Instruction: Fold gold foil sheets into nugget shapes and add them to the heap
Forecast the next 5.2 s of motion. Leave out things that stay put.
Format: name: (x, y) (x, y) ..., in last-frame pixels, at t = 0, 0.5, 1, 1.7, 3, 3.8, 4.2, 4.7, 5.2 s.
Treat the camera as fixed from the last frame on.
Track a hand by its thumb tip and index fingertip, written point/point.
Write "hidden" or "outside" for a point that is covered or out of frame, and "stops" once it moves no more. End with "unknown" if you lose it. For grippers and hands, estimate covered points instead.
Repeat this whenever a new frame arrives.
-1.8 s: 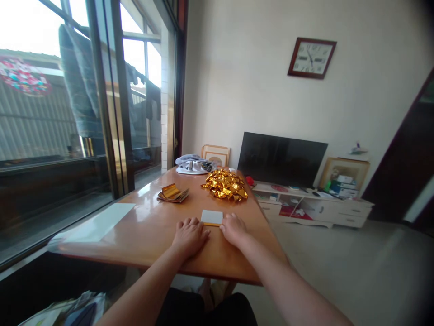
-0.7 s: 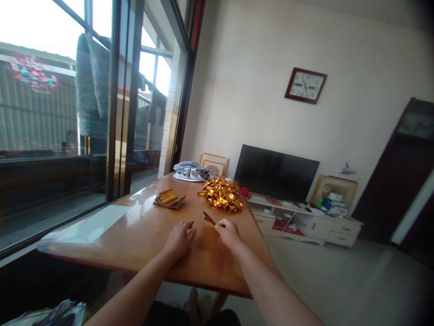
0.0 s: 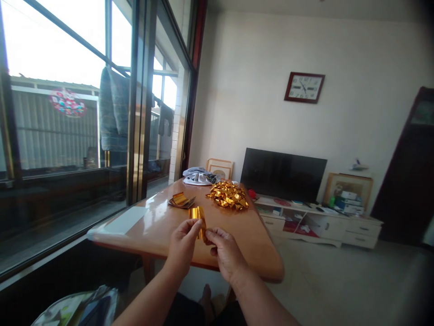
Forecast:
gold foil sheet: (198, 223) (195, 237) (196, 247) (197, 261) (197, 269) (203, 258) (201, 265) (215, 254) (220, 248)
left hand: (202, 223)/(203, 226) (190, 233)/(189, 238) (187, 249)/(187, 254) (196, 256)/(193, 265) (181, 260)/(191, 261) (199, 250)/(195, 257) (199, 244)/(193, 254) (206, 238)/(206, 237) (209, 241)/(213, 241)
right hand: (208, 234)/(206, 236) (210, 234)/(208, 235) (201, 242)/(199, 244) (201, 253)/(200, 257) (213, 251)/(213, 255) (214, 246)/(214, 252) (217, 250)/(214, 247) (224, 239)/(224, 240) (230, 238)/(230, 243)

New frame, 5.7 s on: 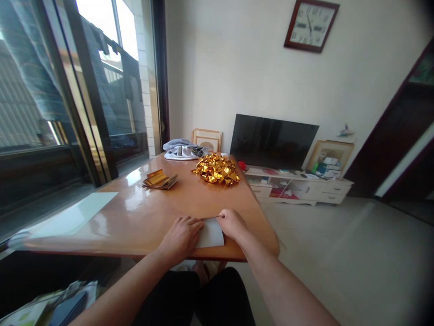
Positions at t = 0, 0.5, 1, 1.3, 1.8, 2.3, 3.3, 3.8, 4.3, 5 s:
gold foil sheet: (209, 233) (209, 234) (209, 232) (208, 233) (202, 233) (202, 235) (207, 210) (207, 207) (207, 207) (209, 199)
left hand: (199, 233)/(207, 229) (201, 231)/(207, 228) (204, 228)/(207, 228) (202, 227)/(206, 228) (199, 207)/(206, 207) (198, 196)/(202, 196) (200, 201)/(205, 204) (202, 208)/(205, 205) (204, 212)/(202, 209) (205, 201)/(202, 206)

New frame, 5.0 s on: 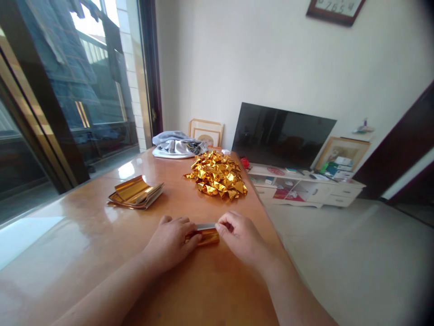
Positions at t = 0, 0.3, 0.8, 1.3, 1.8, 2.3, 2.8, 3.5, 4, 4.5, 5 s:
left hand: (200, 235)/(195, 240) (199, 235)/(197, 230) (196, 233)/(196, 235) (196, 233)/(196, 237) (197, 233)/(197, 238) (191, 231)/(194, 235) (188, 234)/(189, 231) (191, 232)/(189, 241) (194, 239)/(196, 246) (194, 239)/(195, 247) (189, 233)/(193, 239)
right hand: (219, 227)/(220, 233) (206, 253)/(205, 248) (206, 259)/(208, 243) (206, 259)/(209, 238) (202, 263)/(208, 236) (202, 261)/(208, 237) (201, 262)/(208, 237) (202, 261)/(209, 237) (202, 260)/(209, 237) (202, 261)/(208, 237) (201, 264)/(209, 235)

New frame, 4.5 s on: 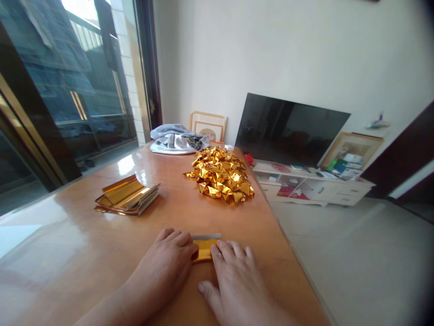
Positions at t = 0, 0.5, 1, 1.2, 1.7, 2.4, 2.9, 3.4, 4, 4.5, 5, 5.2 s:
left hand: (194, 255)/(194, 264) (188, 247)/(193, 254) (185, 250)/(192, 243) (185, 250)/(190, 242) (190, 249)/(192, 255) (193, 252)/(197, 262) (198, 251)/(197, 256) (200, 255)/(204, 251) (201, 254)/(204, 252) (201, 255)/(203, 251) (201, 255)/(203, 252) (198, 255)/(202, 254)
right hand: (203, 282)/(211, 249) (202, 286)/(212, 247) (201, 286)/(211, 249) (202, 286)/(211, 248) (202, 285)/(212, 247) (202, 285)/(212, 246) (201, 290)/(212, 247) (198, 294)/(213, 246) (212, 294)/(226, 245) (194, 310)/(209, 256) (212, 280)/(214, 253) (211, 282)/(206, 268)

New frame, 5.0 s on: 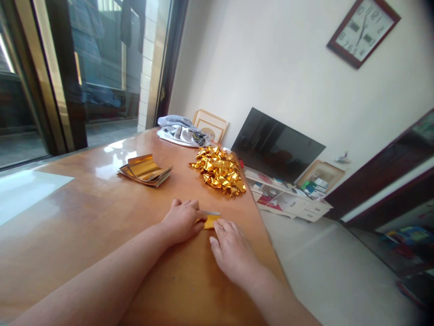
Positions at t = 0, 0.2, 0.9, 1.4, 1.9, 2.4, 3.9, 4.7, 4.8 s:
left hand: (206, 224)/(205, 224) (203, 223)/(204, 224) (194, 218)/(202, 220) (196, 218)/(201, 222) (196, 218)/(199, 224) (199, 216)/(199, 222) (196, 217)/(194, 214) (195, 222)/(194, 217) (193, 223)/(193, 219)
right hand: (215, 238)/(215, 224) (213, 241)/(207, 234) (209, 248)/(199, 227) (213, 245)/(203, 225) (226, 226)/(224, 229) (217, 218)/(215, 223) (217, 215)/(215, 216) (214, 213)/(215, 200) (214, 215)/(215, 201)

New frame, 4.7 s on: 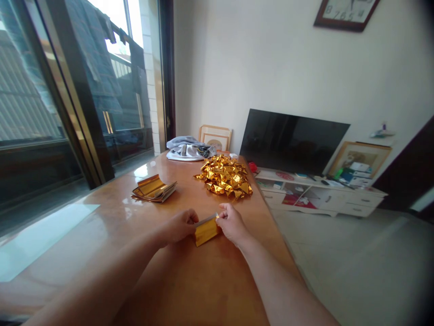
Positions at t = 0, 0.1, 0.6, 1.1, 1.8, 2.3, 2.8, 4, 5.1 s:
left hand: (197, 230)/(197, 226) (196, 232)/(197, 227) (200, 231)/(199, 224) (200, 226)/(198, 223) (200, 223)/(196, 216) (202, 228)/(198, 225) (186, 235)/(193, 236) (193, 232)/(192, 237) (195, 229)/(192, 234)
right hand: (218, 220)/(219, 206) (218, 221)/(219, 207) (220, 220)/(217, 210) (206, 246)/(204, 239) (206, 242)/(202, 232) (202, 239)/(202, 240) (203, 237)/(201, 239) (209, 230)/(209, 234) (210, 230)/(205, 233)

